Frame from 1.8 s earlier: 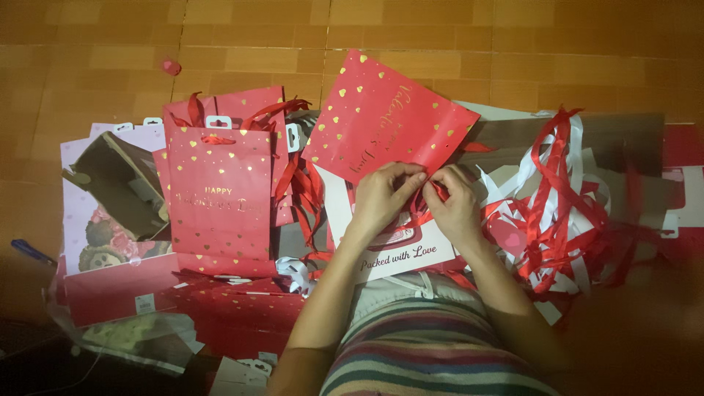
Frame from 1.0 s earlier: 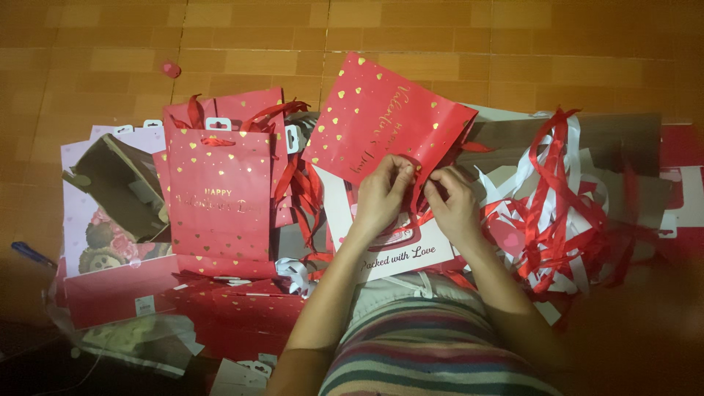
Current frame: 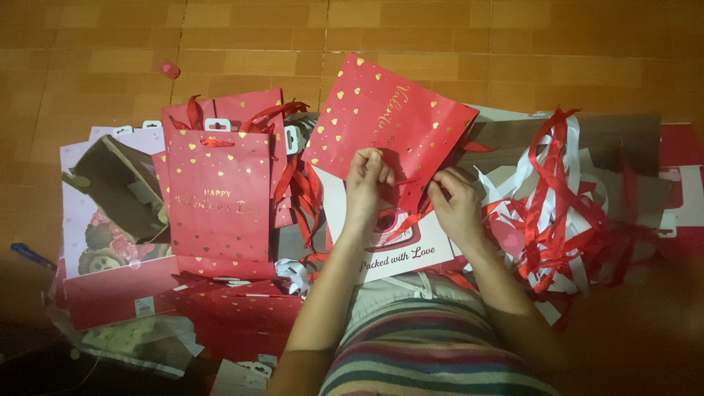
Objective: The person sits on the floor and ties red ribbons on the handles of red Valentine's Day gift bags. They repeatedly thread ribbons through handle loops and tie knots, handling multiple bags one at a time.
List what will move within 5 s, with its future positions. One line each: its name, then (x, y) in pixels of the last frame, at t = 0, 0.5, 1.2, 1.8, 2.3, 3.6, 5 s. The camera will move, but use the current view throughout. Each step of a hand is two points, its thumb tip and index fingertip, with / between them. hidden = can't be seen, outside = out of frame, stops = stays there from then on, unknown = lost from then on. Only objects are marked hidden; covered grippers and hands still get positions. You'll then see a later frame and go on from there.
red satin ribbon: (407, 221) (414, 219) (424, 225) stops
left hand: (375, 151)/(382, 156) (405, 162)/(408, 164) (408, 165)/(410, 167) (410, 168)/(411, 170) (413, 172)/(413, 174) stops

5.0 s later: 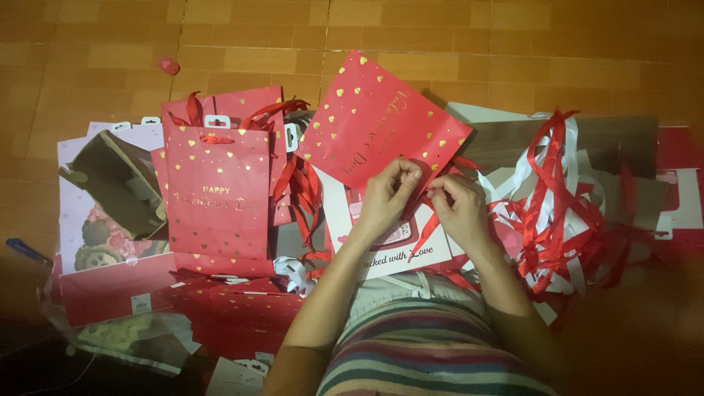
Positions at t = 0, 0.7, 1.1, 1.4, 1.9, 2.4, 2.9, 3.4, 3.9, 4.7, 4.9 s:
red Valentine's gift bag with gold hearts: (383, 126) (388, 134) (387, 132) (388, 130) (381, 134) stops
left hand: (417, 173)/(418, 175) (360, 153)/(369, 157) (356, 152)/(366, 154) (401, 157)/(404, 152) (431, 159)/(431, 153) (433, 165)/(431, 159) (435, 165)/(433, 163) (437, 165)/(431, 150) (435, 174)/(431, 153) (439, 183)/(436, 137) (429, 170)/(425, 133)
right hand: (436, 189)/(433, 187) (429, 184)/(437, 186) (431, 183)/(436, 185) (434, 181)/(438, 168) (435, 184)/(440, 160) (437, 189)/(439, 161) (444, 177)/(443, 158) (448, 172)/(445, 171) (484, 158)/(480, 156) (497, 160)/(489, 159) (458, 179)/(451, 179)

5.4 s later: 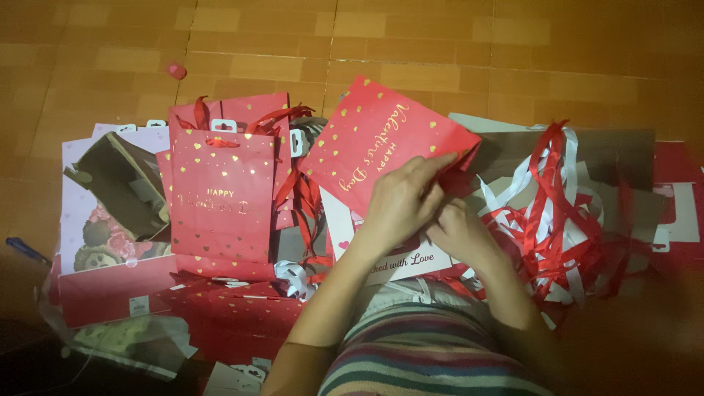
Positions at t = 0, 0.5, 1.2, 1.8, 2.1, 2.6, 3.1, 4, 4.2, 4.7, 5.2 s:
red Valentine's gift bag with gold hearts: (387, 145) (383, 149) (399, 147) (416, 119) (409, 133) (413, 131) (413, 121) stops
red satin ribbon: hidden hidden (458, 178) (448, 181) (444, 182) (437, 183) (447, 169) (452, 158) stops
left hand: (436, 185)/(450, 154) (427, 183)/(440, 150) (439, 184)/(448, 153) (434, 232)/(438, 239) (432, 182)/(428, 161) (435, 198)/(428, 173) (427, 180)/(417, 168) (418, 169)/(411, 166) stops
right hand: (426, 220)/(425, 210) (439, 203)/(438, 195) (447, 198)/(460, 165) (445, 184)/(432, 158) (443, 181)/(432, 171) (440, 190)/(432, 181) (435, 200)/(438, 196) (465, 213)/(471, 205) (482, 218)/(490, 205) (479, 209)/(470, 202) (481, 219)/(469, 206)

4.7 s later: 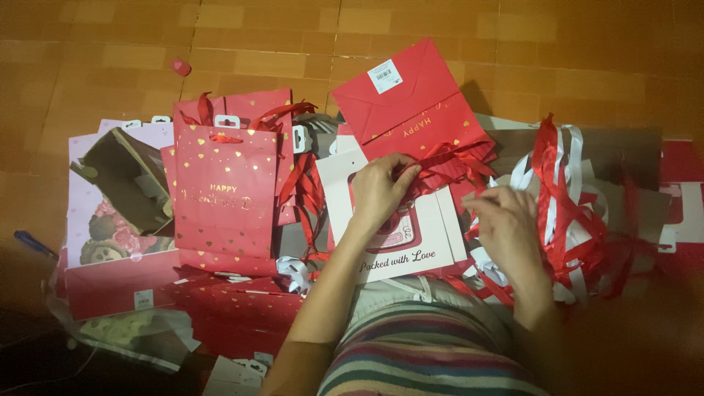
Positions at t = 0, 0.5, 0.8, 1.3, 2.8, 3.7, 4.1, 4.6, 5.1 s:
red Valentine's gift bag with gold hearts: (414, 116) (413, 116) (412, 116) (412, 116) (400, 94) (220, 198) stops
red satin ribbon: (453, 156) (453, 156) (452, 158) (449, 156) (416, 115) (303, 177) stops
red satin ribbon: hidden hidden hidden (507, 215) (454, 208) (488, 220) (486, 213) (494, 215) (505, 220)
left hand: (418, 167)/(410, 165) (418, 168)/(410, 164) (418, 168)/(410, 166) (415, 167)/(409, 164) (367, 145)/(367, 143) (337, 186)/(332, 171) (396, 185)/(397, 163) (398, 183)/(386, 144) (394, 191)/(403, 166)
right hand: (479, 208)/(471, 200) (482, 218)/(470, 205) (472, 212)/(474, 207) (511, 201)/(515, 197) (474, 206)/(471, 197) (422, 201)/(417, 182) (403, 203)/(402, 178) (410, 232)/(412, 217) (432, 204)/(439, 200)

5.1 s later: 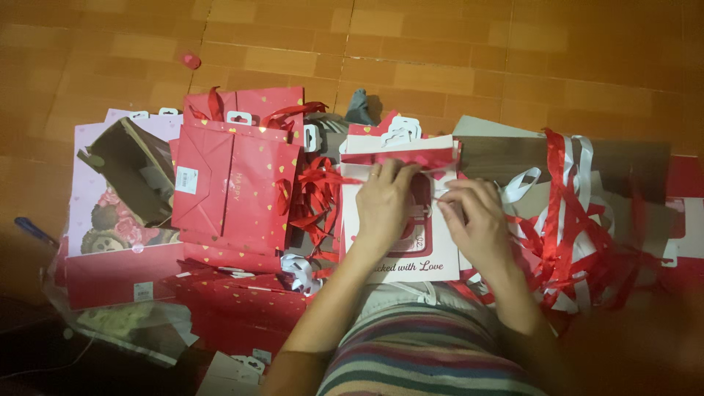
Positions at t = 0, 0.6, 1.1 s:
white 'Packed with Love' gift bag: (398, 213) (374, 190) (370, 192)
left hand: (403, 191)/(414, 166) (435, 186)/(436, 174) (426, 186)/(422, 170)
right hand: (441, 205)/(448, 200) (459, 190)/(463, 185) (442, 190)/(447, 185)

